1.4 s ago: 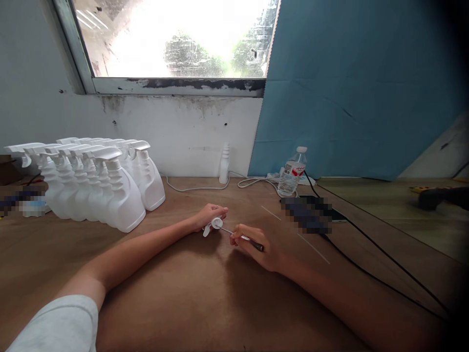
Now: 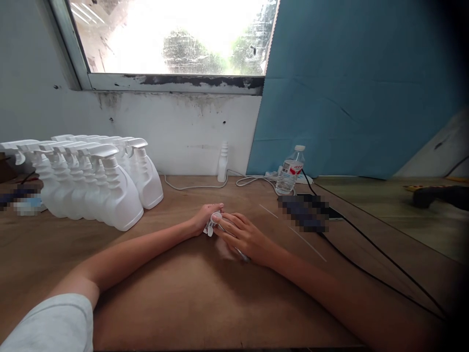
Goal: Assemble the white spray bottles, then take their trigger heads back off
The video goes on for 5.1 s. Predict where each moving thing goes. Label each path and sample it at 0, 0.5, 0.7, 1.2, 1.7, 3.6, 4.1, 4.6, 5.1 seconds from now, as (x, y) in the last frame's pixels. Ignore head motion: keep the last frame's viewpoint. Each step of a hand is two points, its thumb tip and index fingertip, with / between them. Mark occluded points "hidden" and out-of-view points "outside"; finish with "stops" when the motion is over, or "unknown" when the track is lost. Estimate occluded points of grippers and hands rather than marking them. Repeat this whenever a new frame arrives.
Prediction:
thin metal pick tool with dark handle: (236, 249) (256, 223) (268, 209) (269, 206) (268, 206) (305, 151) (336, 139) (365, 128) (391, 118)
white trigger head: (213, 222) (218, 212) (223, 210) (232, 219) stops
white trigger head: (102, 152) (102, 152) (102, 152) (102, 152) (102, 152) (294, 161) (320, 139) (375, 91) (348, 97)
white plastic spray bottle body: (122, 198) (122, 198) (122, 198) (122, 198) (122, 198) (202, 169) (197, 166) (212, 163) (216, 162)
thin translucent dip tube: hidden hidden hidden hidden hidden hidden hidden (352, 160) (335, 172)
small white ring gasket: hidden (240, 206) (247, 209) (242, 217) stops
left hand: (226, 204)/(221, 213) (220, 199)/(220, 204) (227, 211)/(223, 202) (234, 206)/(227, 199) (134, 131)/(123, 122) (209, 159)/(204, 174) (195, 159)/(195, 172) (217, 167)/(209, 167) (219, 165)/(213, 166)
right hand: (227, 239)/(213, 231) (246, 217)/(238, 215) (256, 204)/(247, 208) (257, 202)/(250, 199) (257, 201)/(252, 203) (272, 164)/(269, 150) unknown

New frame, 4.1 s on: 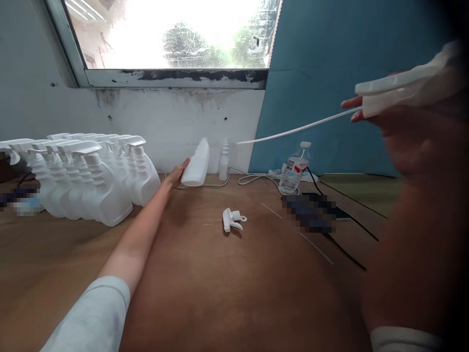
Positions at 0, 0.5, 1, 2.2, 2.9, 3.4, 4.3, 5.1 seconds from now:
thin metal pick tool with dark handle: (353, 133) (386, 120) (417, 109) (248, 207) (249, 215) (267, 199) (250, 232) (236, 238)
white trigger head: (334, 133) (408, 73) (369, 83) (223, 218) (218, 217) (208, 214) (215, 224) (209, 218)
white plastic spray bottle body: (196, 164) (213, 161) stops
thin translucent dip tube: hidden (367, 157) (347, 170) hidden (295, 223) (296, 226) (299, 232) (299, 232)
left hand: (195, 157)/(195, 171) (218, 165)/(209, 166) (220, 163)/(214, 164) (228, 214)/(230, 217) (222, 207)/(222, 212) (210, 195)/(211, 210) (223, 206)/(217, 217) (216, 201)/(212, 212)

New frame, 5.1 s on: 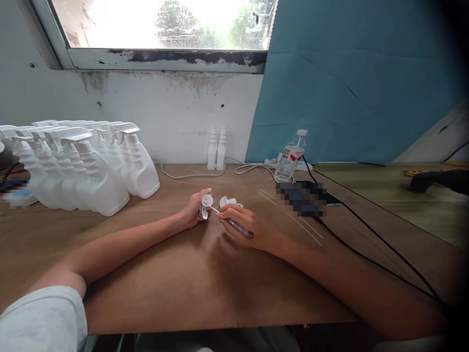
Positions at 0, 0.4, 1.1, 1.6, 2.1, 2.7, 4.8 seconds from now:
thin metal pick tool with dark handle: (233, 223) (233, 226) (253, 199) (263, 191) (265, 190) (240, 148) hidden
white trigger head: (127, 129) (127, 129) (127, 129) (127, 129) (128, 129) (205, 143) hidden
white plastic spray bottle body: (142, 171) (142, 171) (142, 171) (142, 171) (142, 172) (185, 184) (201, 150)
left hand: (213, 189)/(209, 200) (214, 188)/(212, 200) (214, 196)/(211, 198) (210, 147)/(203, 143) (132, 127)/(119, 122) (202, 140)/(207, 136) (199, 151)/(195, 150)
right hand: (225, 222)/(218, 221) (224, 219)/(214, 216) (244, 197)/(238, 203) (248, 187)/(244, 197) (250, 183)/(247, 194) (213, 164)/(217, 146) unknown

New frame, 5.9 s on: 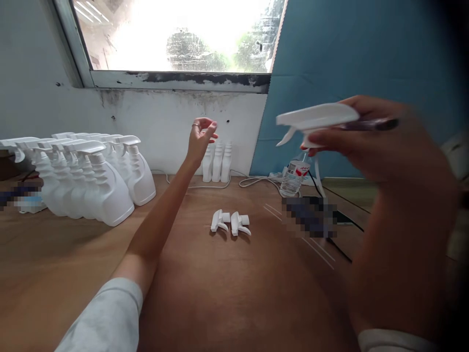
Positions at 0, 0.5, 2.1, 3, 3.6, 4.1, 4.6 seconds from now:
thin metal pick tool with dark handle: (355, 125) (271, 149) hidden (257, 164) (253, 201) (249, 211) (248, 223)
white trigger head: (315, 120) (243, 131) (221, 162) (227, 173) (215, 200) (211, 212) (207, 234)
thin translucent dip tube: (318, 178) (273, 187) (285, 223) stops
left hand: (215, 125)/(212, 125) (250, 135)/(240, 136) (229, 145)/(224, 153) (241, 157)/(233, 163) (231, 185)/(222, 194) (228, 196)/(218, 203) (221, 213)/(214, 224)
right hand: (304, 139)/(316, 125) (248, 144)/(253, 153) unknown

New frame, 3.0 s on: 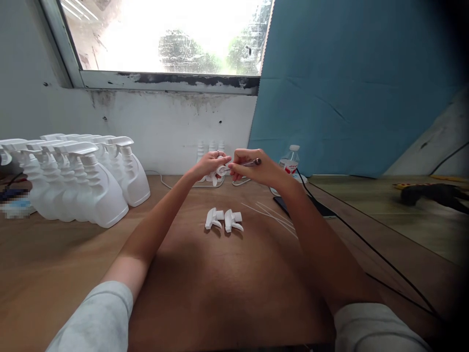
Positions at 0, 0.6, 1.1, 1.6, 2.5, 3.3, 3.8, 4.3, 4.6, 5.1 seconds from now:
thin metal pick tool with dark handle: (246, 163) (243, 198) (240, 207) (239, 219) (239, 241) (231, 253) (244, 241) (261, 207) stops
white trigger head: (219, 172) (209, 198) (205, 209) (202, 230) (202, 233) (202, 231) (201, 226) (198, 217) (201, 218) (197, 218)
left hand: (232, 157)/(225, 163) (224, 184)/(216, 192) (221, 194)/(211, 202) (215, 210)/(208, 221) (216, 212)/(208, 223) (214, 211)/(208, 221) (206, 205)/(205, 216) (205, 207)/(202, 209) (209, 208)/(206, 209) (138, 121)/(133, 118)
right hand: (229, 167)/(240, 172) (228, 198)/(234, 202) (220, 208)/(229, 213) unknown

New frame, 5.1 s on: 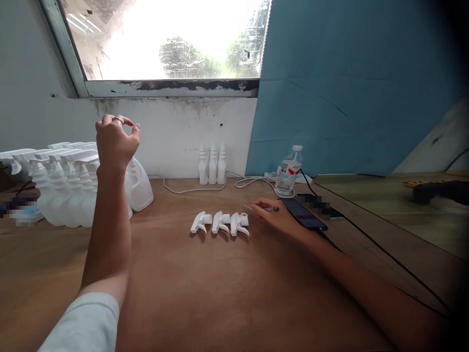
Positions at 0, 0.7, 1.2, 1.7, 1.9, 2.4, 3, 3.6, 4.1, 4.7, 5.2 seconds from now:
thin metal pick tool with dark handle: (265, 208) (270, 206) (240, 167) (274, 149) (292, 141) (290, 134) (274, 152) (322, 146) (355, 142) (292, 194) (282, 199)
white trigger head: (132, 147) (141, 144) (217, 152) (263, 126) (282, 115) (306, 107) (311, 172) (321, 141) (329, 119) (271, 189) (264, 192)
white plastic spray bottle body: (140, 187) (142, 183) (202, 196) (224, 183) (236, 176) (232, 186) (216, 188) (192, 172) (180, 164) (194, 165) (196, 165)
left hand: (141, 127)/(135, 125) (139, 148)/(145, 139) (204, 151)/(215, 144) (227, 172)/(226, 150) (233, 178)/(231, 171) (231, 176)/(246, 203) (231, 190)/(233, 205) unknown
right hand: (253, 206)/(255, 212) (257, 196)/(250, 197) (220, 179)/(221, 163) (250, 145)/(257, 148) (266, 132)/(273, 134) (302, 134)/(273, 135) (315, 183)/(297, 169) unknown

